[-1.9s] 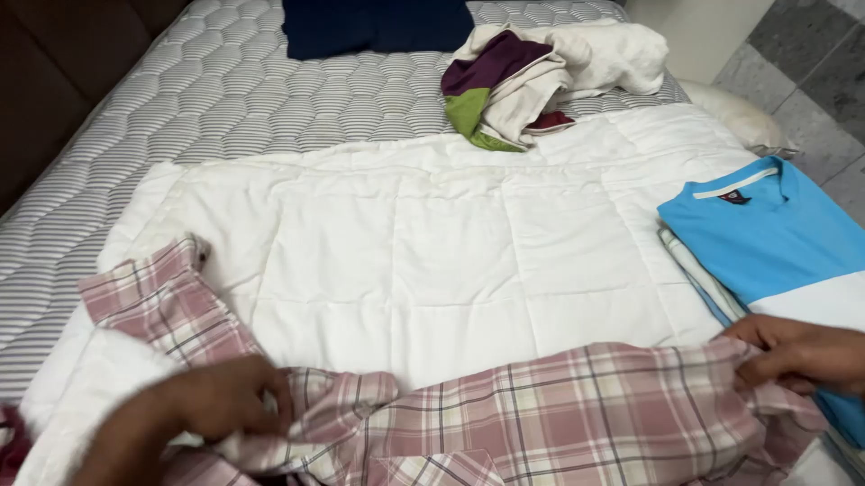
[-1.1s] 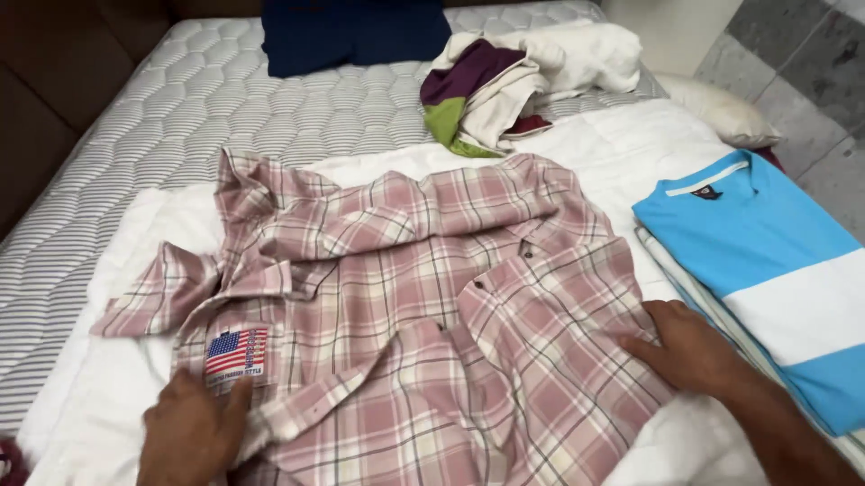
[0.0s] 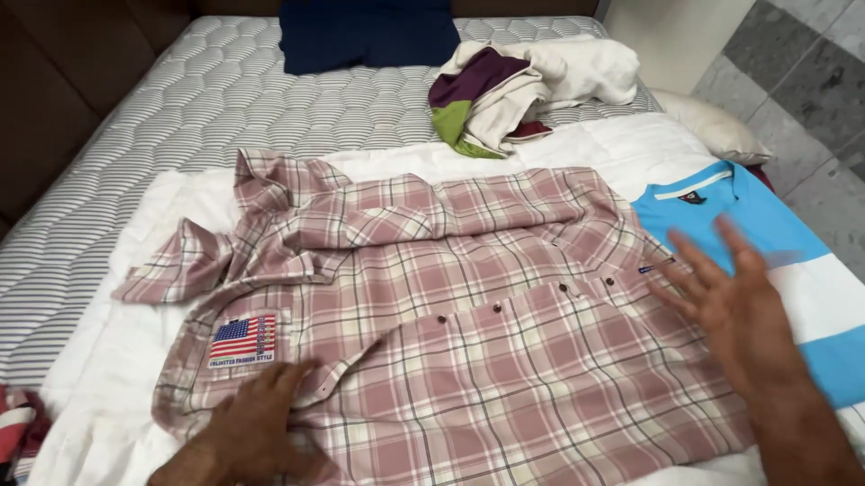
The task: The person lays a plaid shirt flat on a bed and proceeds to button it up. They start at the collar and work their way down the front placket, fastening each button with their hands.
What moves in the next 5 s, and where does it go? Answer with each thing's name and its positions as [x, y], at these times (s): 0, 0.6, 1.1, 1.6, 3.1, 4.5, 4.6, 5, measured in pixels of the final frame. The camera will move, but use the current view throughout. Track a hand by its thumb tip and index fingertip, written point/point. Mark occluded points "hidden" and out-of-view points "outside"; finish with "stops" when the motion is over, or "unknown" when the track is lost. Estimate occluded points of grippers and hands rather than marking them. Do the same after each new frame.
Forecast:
pink plaid button-up shirt: [459, 321] [451, 333] [456, 333] [442, 326] [459, 342] [463, 333] [460, 335] [453, 338]
left hand: [311, 447]/[311, 355] [299, 352]/[281, 351] [269, 333]/[228, 296] [242, 331]/[224, 316] [235, 357]/[202, 321] unknown
right hand: [741, 261]/[719, 232] [790, 249]/[719, 221] [724, 267]/[742, 221] [616, 290]/[645, 265] [638, 289]/[642, 275] [553, 376]/[547, 328] [564, 368]/[563, 325] [558, 349]/[572, 324]

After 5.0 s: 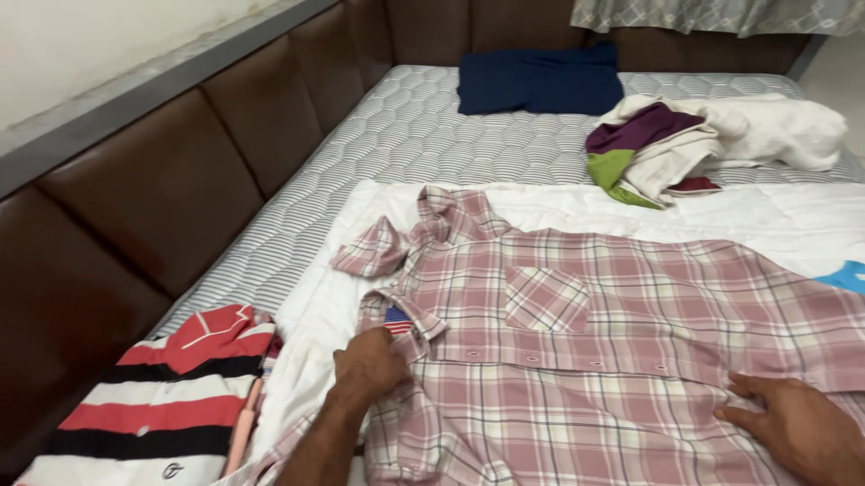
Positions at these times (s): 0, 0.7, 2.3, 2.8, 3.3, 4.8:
pink plaid button-up shirt: [601, 364] [602, 371] [602, 366] [611, 375] [628, 356] [595, 376]
left hand: [397, 360]/[382, 337] [443, 333]/[411, 344] [544, 468]/[540, 450] unknown
right hand: [718, 409]/[737, 387] [769, 424]/[774, 383] [826, 433]/[826, 408] [851, 417]/[850, 407] outside/[816, 416] outside

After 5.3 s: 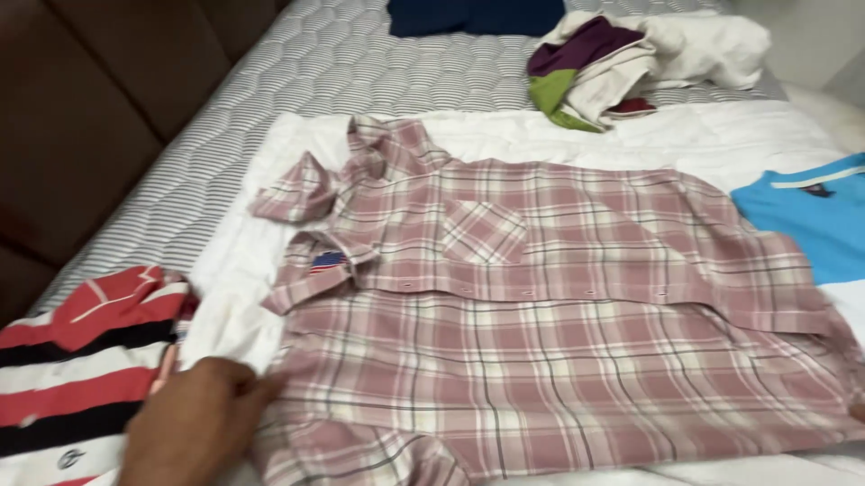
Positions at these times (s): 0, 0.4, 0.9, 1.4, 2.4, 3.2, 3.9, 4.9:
pink plaid button-up shirt: [530, 297] [536, 303] [528, 304] [532, 303] [527, 311] [535, 311] [534, 298] [649, 358]
left hand: [287, 375]/[259, 398] [277, 417]/[248, 350] [415, 375]/[386, 317] [421, 350]/[374, 308] [373, 340]/[375, 313] [383, 298]/[366, 260] [380, 301]/[368, 275] [454, 380]/[465, 353]

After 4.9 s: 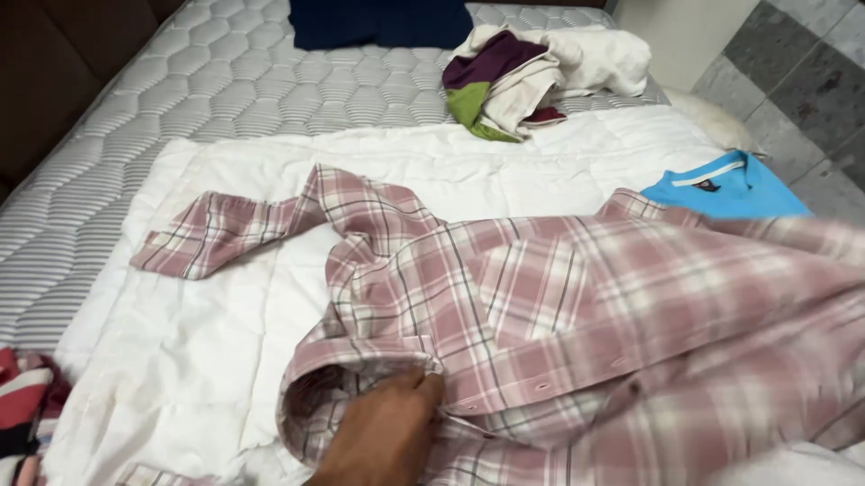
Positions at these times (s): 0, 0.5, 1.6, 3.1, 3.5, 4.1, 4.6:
pink plaid button-up shirt: [608, 364] [611, 388] [597, 388] stops
left hand: [423, 422]/[432, 391] [443, 404]/[432, 367] [422, 371]/[429, 359] [428, 383]/[424, 379] [439, 389]/[435, 382] [434, 400]/[426, 385] [430, 405]/[425, 393]
right hand: [808, 265]/[811, 253] [480, 426]/[481, 397] [457, 411]/[457, 381] [450, 407]/[452, 392] [454, 412]/[458, 397] [452, 413]/[455, 397] [447, 408]/[454, 399]

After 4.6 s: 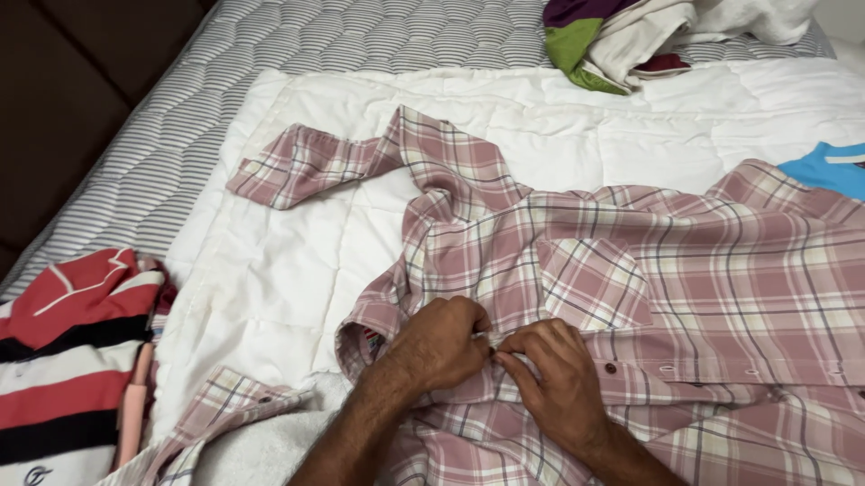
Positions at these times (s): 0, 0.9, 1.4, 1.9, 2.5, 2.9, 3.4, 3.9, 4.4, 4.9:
left hand: [482, 349]/[477, 337] [492, 341]/[481, 333] [483, 358]/[481, 345] [505, 363]/[481, 354] [485, 361]/[489, 330] [483, 355]/[484, 335] [483, 354]/[482, 338] stops
right hand: [499, 355]/[507, 348] [499, 368]/[501, 355] [502, 367]/[504, 358] [510, 363]/[512, 353] [504, 355]/[503, 325] [502, 356]/[500, 338] [500, 354]/[500, 342] [496, 362]/[502, 339] [493, 361]/[500, 347] [497, 355]/[500, 348]

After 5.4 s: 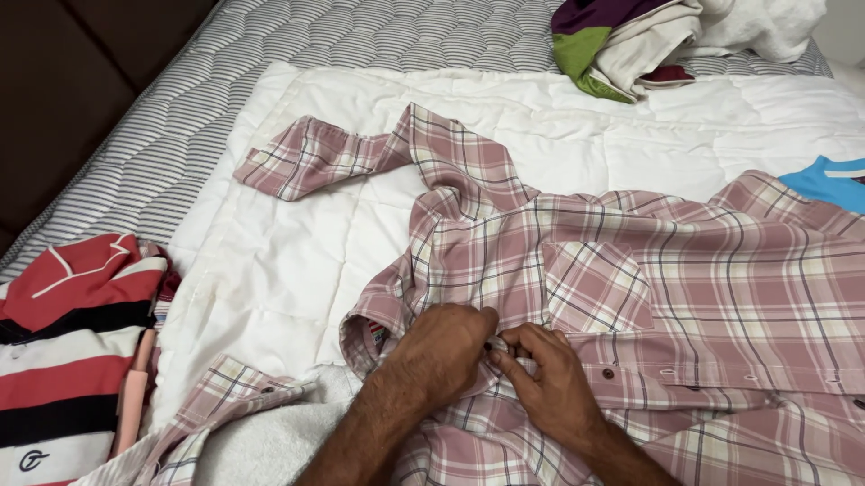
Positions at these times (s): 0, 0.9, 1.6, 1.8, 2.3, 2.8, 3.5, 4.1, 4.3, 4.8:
pink plaid button-up shirt: [668, 373] [675, 372] [678, 374] [681, 374] [680, 369] [680, 369] [678, 371] [685, 371] [678, 366] [671, 361]
left hand: [477, 356]/[479, 340] [486, 346]/[486, 334] [483, 336]/[473, 336] [483, 339]/[475, 340] [484, 332]/[484, 329] [484, 342]/[482, 336] [492, 334]/[486, 328] [487, 321]/[487, 327] [482, 313]/[481, 321] [364, 302]/[357, 273]
right hand: [496, 356]/[500, 349] [497, 354]/[505, 345] [505, 345]/[505, 341] [506, 342]/[510, 342] [503, 341]/[500, 334] [504, 346]/[502, 337] [503, 349]/[505, 339] [511, 347]/[512, 333] [511, 354]/[509, 343] [564, 362]/[564, 350]

